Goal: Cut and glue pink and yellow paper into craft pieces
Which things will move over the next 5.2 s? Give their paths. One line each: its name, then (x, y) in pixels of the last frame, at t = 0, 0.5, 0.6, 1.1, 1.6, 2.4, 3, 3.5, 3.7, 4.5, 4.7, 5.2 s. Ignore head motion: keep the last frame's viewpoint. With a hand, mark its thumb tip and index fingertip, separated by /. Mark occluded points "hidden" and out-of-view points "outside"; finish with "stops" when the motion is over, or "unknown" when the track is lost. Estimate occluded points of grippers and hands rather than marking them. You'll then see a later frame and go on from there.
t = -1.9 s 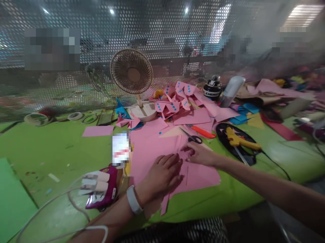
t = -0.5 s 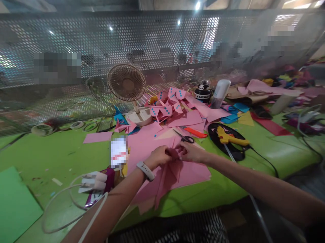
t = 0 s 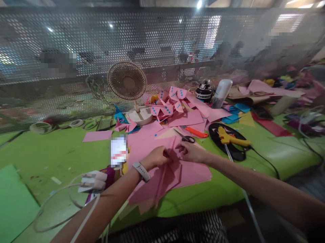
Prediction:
folded pink paper piece: (169, 170) (168, 170) (168, 170) (168, 172) (172, 169) (174, 168) (174, 166) (174, 166) (174, 166) (176, 167) stops
left hand: (172, 161)/(170, 158) (167, 162)/(170, 159) (168, 163)/(170, 158) (162, 167)/(163, 156) (168, 174)/(173, 166) (174, 179)/(175, 166) (173, 178)/(174, 165) (174, 179)/(174, 165) (175, 177)/(173, 159) (179, 182)/(178, 160) unknown
right hand: (180, 159)/(177, 149) (180, 159)/(177, 151) (180, 160)/(176, 150) (175, 158)/(180, 164) (177, 162)/(181, 160) (183, 162)/(178, 162) (183, 166)/(178, 165) (183, 164)/(178, 164) (183, 163)/(178, 163) (184, 172)/(176, 161) (186, 170)/(176, 160) (188, 161)/(181, 155)

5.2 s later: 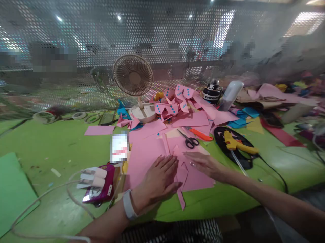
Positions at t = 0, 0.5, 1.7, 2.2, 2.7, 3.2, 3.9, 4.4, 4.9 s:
folded pink paper piece: (180, 171) (180, 170) (174, 171) (175, 170) (175, 171) (174, 171) (174, 167) (170, 160) (163, 162)
left hand: (181, 186)/(181, 162) (180, 186)/(179, 162) (172, 154)/(167, 153) (181, 159)/(168, 163) (180, 162)/(168, 163) (172, 161)/(168, 163) (164, 150)/(160, 160) (161, 145)/(163, 155) (165, 151)/(161, 159)
right hand: (191, 164)/(183, 156) (177, 161)/(187, 170) (180, 162)/(188, 169) (181, 162)/(188, 169) (181, 162)/(188, 169) (181, 161)/(188, 169) (182, 165)/(182, 158) (182, 158)/(180, 160) (179, 168)/(167, 161)

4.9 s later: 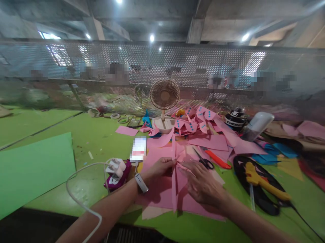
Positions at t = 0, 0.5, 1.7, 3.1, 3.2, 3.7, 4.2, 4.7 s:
folded pink paper piece: (176, 171) (177, 164) (177, 157) stops
left hand: (179, 161)/(174, 168) (178, 160)/(179, 162) (178, 161)/(181, 161) (178, 160)/(181, 161) (177, 160)/(181, 161) (178, 160)/(182, 162) (180, 163)/(183, 165) (180, 164)/(180, 160)
right hand: (189, 183)/(179, 172) (187, 183)/(174, 179) (183, 181)/(183, 180) (184, 175)/(182, 169) (184, 175)/(182, 170) (184, 175)/(184, 174) (185, 174)/(185, 161) (195, 166)/(195, 157)

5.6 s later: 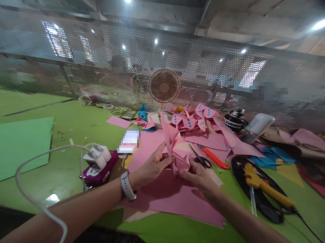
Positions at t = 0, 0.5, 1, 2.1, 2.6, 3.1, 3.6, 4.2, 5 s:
left hand: (176, 157)/(177, 145) (180, 164)/(179, 150) (178, 162)/(176, 155) (177, 161)/(178, 163) (178, 161)/(179, 163) (177, 160)/(179, 164) (177, 160)/(180, 166) (176, 158)/(175, 161) (176, 157)/(175, 160)
right hand: (181, 170)/(176, 166) (178, 171)/(174, 173) (178, 171)/(176, 177) (180, 169)/(175, 172) (180, 168)/(174, 172) (180, 169)/(175, 172) (179, 172)/(174, 178) (177, 171)/(173, 177) (181, 164)/(179, 171)

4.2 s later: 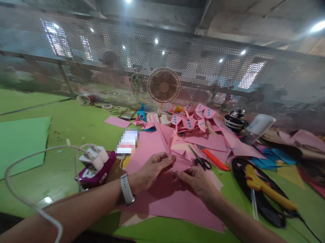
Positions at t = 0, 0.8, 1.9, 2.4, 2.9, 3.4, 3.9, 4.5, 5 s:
folded pink paper piece: (173, 151) (172, 152) (174, 152) (174, 153) (174, 152) (180, 149) (187, 154) (190, 159) (192, 156)
left hand: (175, 160)/(174, 162) (176, 159)/(175, 161) (177, 163)/(174, 164) (179, 163)/(176, 166) (179, 164)/(177, 167) (183, 171)/(178, 175) (181, 182)/(177, 183) (181, 175)/(179, 182) (185, 181)/(191, 201)
right hand: (177, 173)/(173, 179) (181, 166)/(179, 173) (185, 163)/(182, 170) (185, 163)/(183, 171) (185, 164)/(183, 173) (195, 158)/(189, 162) (185, 168)/(183, 168) (187, 165)/(187, 168) (187, 166)/(185, 170)

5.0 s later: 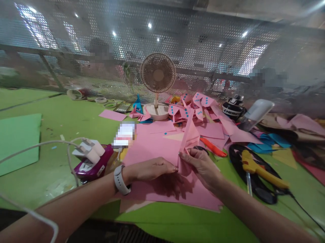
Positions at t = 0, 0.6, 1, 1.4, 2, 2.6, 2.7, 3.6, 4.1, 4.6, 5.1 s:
folded pink paper piece: (188, 144) (187, 142) (186, 144) (188, 141) (190, 141) (179, 142) (180, 143) (174, 152) (169, 150) (166, 153) (164, 145)
left hand: (180, 169)/(187, 186) (181, 173)/(180, 190) (180, 177)/(178, 186) (184, 172)/(181, 194) (180, 165)/(178, 174) (164, 138)/(163, 147) (163, 137)/(161, 145) (173, 150)/(173, 156) (172, 147)/(172, 153) (169, 144)/(168, 152) (170, 145)/(170, 151)
right hand: (182, 155)/(181, 158) (180, 157)/(183, 163) (179, 160)/(181, 165) (179, 156)/(181, 161) (183, 153)/(182, 157) (196, 150)/(193, 147) (196, 146)/(193, 137) (179, 157)/(178, 163) (174, 166)/(178, 178) (178, 171)/(168, 167) (177, 164)/(172, 165)

